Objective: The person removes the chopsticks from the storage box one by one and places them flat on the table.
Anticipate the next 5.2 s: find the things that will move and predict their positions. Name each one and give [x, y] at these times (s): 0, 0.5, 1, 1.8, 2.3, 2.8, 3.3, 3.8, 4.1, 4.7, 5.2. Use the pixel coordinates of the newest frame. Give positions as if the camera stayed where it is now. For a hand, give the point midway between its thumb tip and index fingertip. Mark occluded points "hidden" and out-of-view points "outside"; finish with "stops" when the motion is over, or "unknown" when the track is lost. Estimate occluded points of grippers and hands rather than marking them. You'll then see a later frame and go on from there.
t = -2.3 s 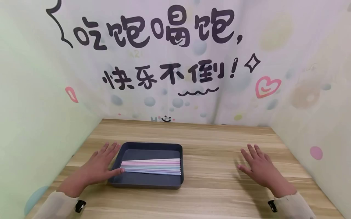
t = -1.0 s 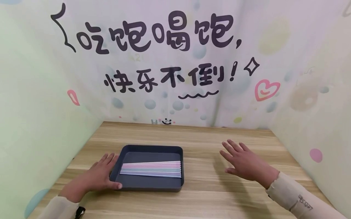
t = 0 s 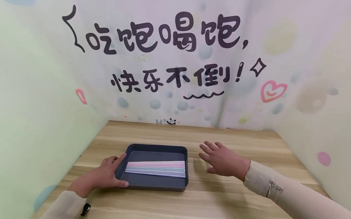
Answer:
right hand: [203, 163] [196, 163] [187, 162] [172, 161] [160, 158] [159, 158] stops

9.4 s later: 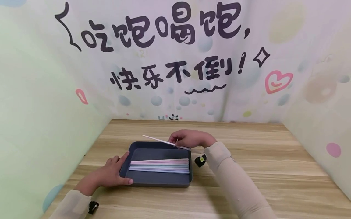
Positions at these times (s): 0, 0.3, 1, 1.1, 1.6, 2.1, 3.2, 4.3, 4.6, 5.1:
pale pink chopstick: [167, 142] [189, 144] [218, 156] [220, 158] [227, 172] [227, 178] [228, 183] stops
right hand: [173, 145] [189, 144] [218, 157] [220, 159] [227, 172] [227, 178] [227, 182] [227, 178] [223, 171] [213, 168]

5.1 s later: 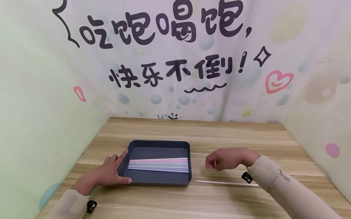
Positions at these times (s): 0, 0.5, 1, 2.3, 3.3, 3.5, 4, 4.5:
right hand: [213, 167] [204, 165] [192, 164] [162, 158] [158, 160] [158, 159] [158, 158] [159, 156]

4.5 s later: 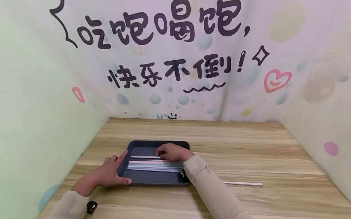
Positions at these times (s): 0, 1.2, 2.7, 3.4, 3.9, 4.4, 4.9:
pale pink chopstick: [160, 157] [159, 157] [167, 147] [188, 153] [205, 154] [220, 163] [228, 174]
right hand: [158, 156] [158, 156] [169, 147] [190, 154] [207, 155] [222, 164] [230, 173]

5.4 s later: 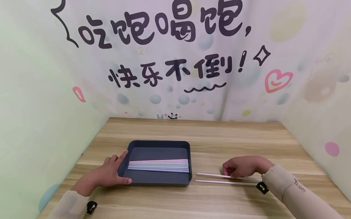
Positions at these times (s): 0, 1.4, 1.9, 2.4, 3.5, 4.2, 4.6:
right hand: [230, 176] [229, 177] [229, 177] [229, 177] [222, 164] [194, 154] [179, 153]

